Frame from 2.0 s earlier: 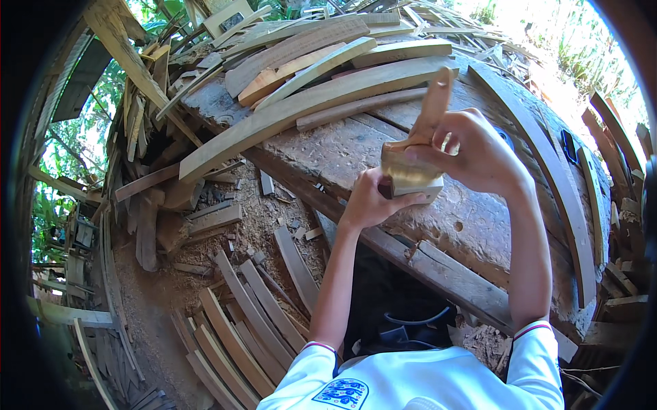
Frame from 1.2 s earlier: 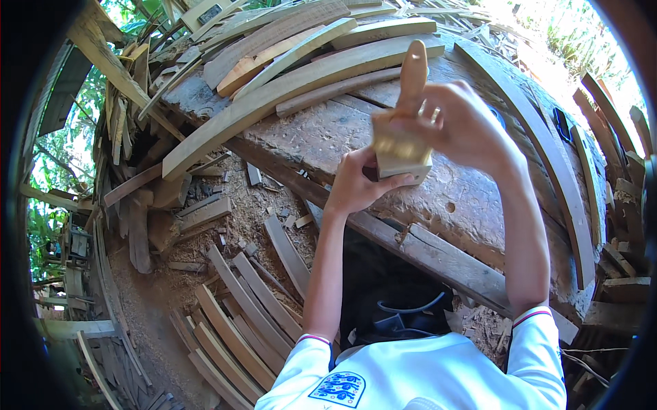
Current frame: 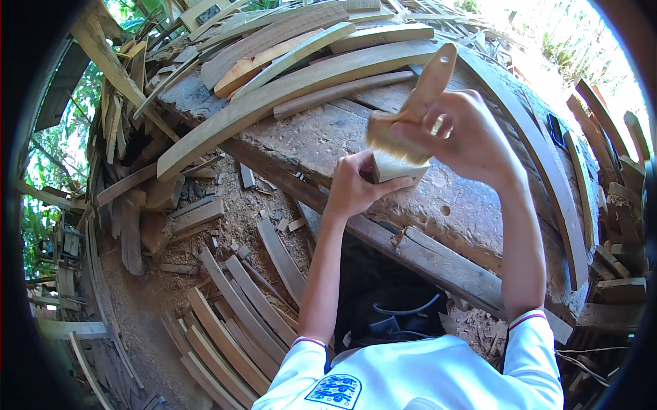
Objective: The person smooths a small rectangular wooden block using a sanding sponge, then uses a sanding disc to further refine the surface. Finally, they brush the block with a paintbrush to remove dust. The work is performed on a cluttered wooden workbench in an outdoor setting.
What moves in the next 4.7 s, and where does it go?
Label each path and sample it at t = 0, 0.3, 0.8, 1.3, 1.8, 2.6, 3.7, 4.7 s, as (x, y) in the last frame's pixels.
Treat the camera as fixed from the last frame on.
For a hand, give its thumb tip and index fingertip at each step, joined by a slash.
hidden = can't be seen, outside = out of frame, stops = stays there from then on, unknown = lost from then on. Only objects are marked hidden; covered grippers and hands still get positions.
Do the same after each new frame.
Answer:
wooden-handled paintbrush: (409, 118) (403, 115) (381, 123) (383, 130) (390, 123) (414, 114) (406, 119) (415, 105)
small rectangular wooden block: (399, 170) (398, 166) (389, 173) (383, 179) (395, 173) (401, 168) stops
right hand: (397, 131)/(406, 119) (392, 127)/(400, 120) (371, 138)/(380, 130) (378, 147)/(386, 135) (379, 138)/(387, 130) (404, 126)/(409, 116) (398, 130)/(407, 120) (401, 121)/(412, 105)

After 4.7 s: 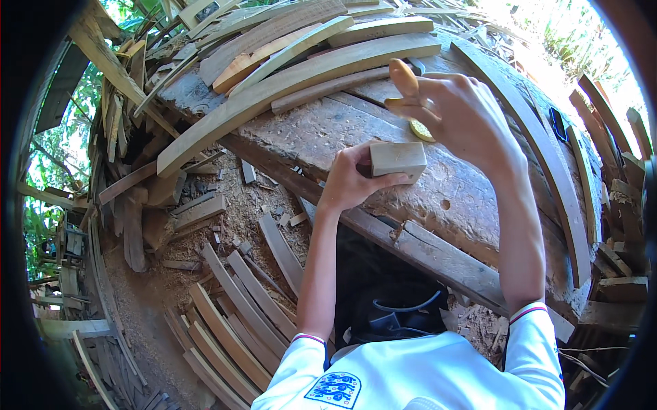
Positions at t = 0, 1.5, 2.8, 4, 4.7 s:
wooden-handled paintbrush: (410, 97) (394, 123) (414, 102) (403, 102) (395, 111)
right hand: (395, 114)/(406, 97) (388, 138)/(394, 126) (403, 112)/(415, 115) (399, 117)/(402, 113) (381, 121)/(387, 119)

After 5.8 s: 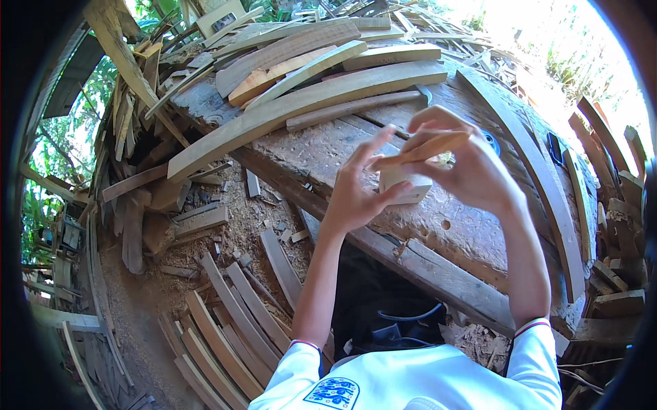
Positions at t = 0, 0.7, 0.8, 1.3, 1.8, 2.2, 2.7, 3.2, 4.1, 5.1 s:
wooden-handled paintbrush: (413, 156) (411, 158) (415, 187) (414, 150) (447, 191) (405, 159) (417, 158) (410, 151) (392, 153) (401, 165)
small rectangular wooden block: (404, 184) (419, 190) (431, 202) (411, 193) (409, 191) (408, 190) (416, 191) (412, 191) (404, 190) (406, 192)
left hand: (412, 181)/(395, 133) (417, 171)/(418, 154) (432, 194)/(436, 176) (406, 159)/(417, 140) (442, 196)/(453, 174) (398, 171)/(406, 143) (414, 165)/(417, 144) (406, 158)/(412, 138) (401, 153)/(404, 135) (402, 170)/(412, 145)
right hand: (408, 172)/(405, 160) (413, 210)/(421, 188) (412, 212)/(413, 180) (412, 214)/(420, 193) (415, 207)/(418, 191) (407, 214)/(419, 198) (410, 214)/(419, 199) (411, 212)/(419, 197) (403, 218)/(411, 190) (403, 217)/(408, 186)

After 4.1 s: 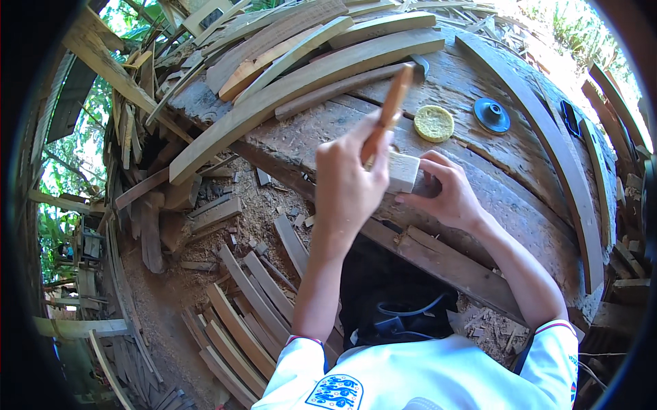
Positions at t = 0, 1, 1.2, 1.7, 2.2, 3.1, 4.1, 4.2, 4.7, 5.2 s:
wooden-handled paintbrush: (378, 135) (388, 148) (416, 174) (374, 154) (363, 141) (428, 162) (408, 147) (374, 142) (361, 146) (402, 163)
small rectangular wooden block: (401, 172) (404, 174) (383, 161) (399, 171) (394, 172) hidden (421, 178) (400, 171) (395, 171) (420, 178)
left hand: (387, 134)/(389, 114) (390, 153)/(398, 125) (422, 176)/(436, 151) (380, 159)/(388, 133) (367, 154)/(377, 130) (438, 164)/(448, 143) (419, 157)/(423, 134) (380, 147)/(385, 127) (377, 159)/(381, 137) (406, 175)/(417, 153)

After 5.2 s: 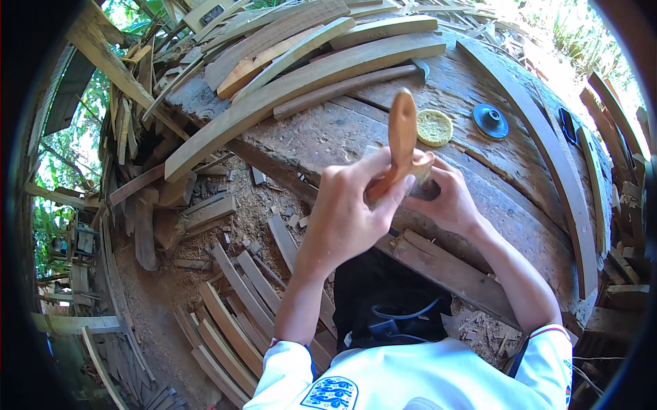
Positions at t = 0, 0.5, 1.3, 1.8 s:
wooden-handled paintbrush: (400, 167) (396, 163) (411, 153) (415, 181)
small rectangular wooden block: (417, 181) (407, 181) (419, 188) (383, 164)
left hand: (404, 179)/(415, 157) (408, 167)/(417, 144) (419, 162)/(428, 144) (420, 180)/(430, 159)

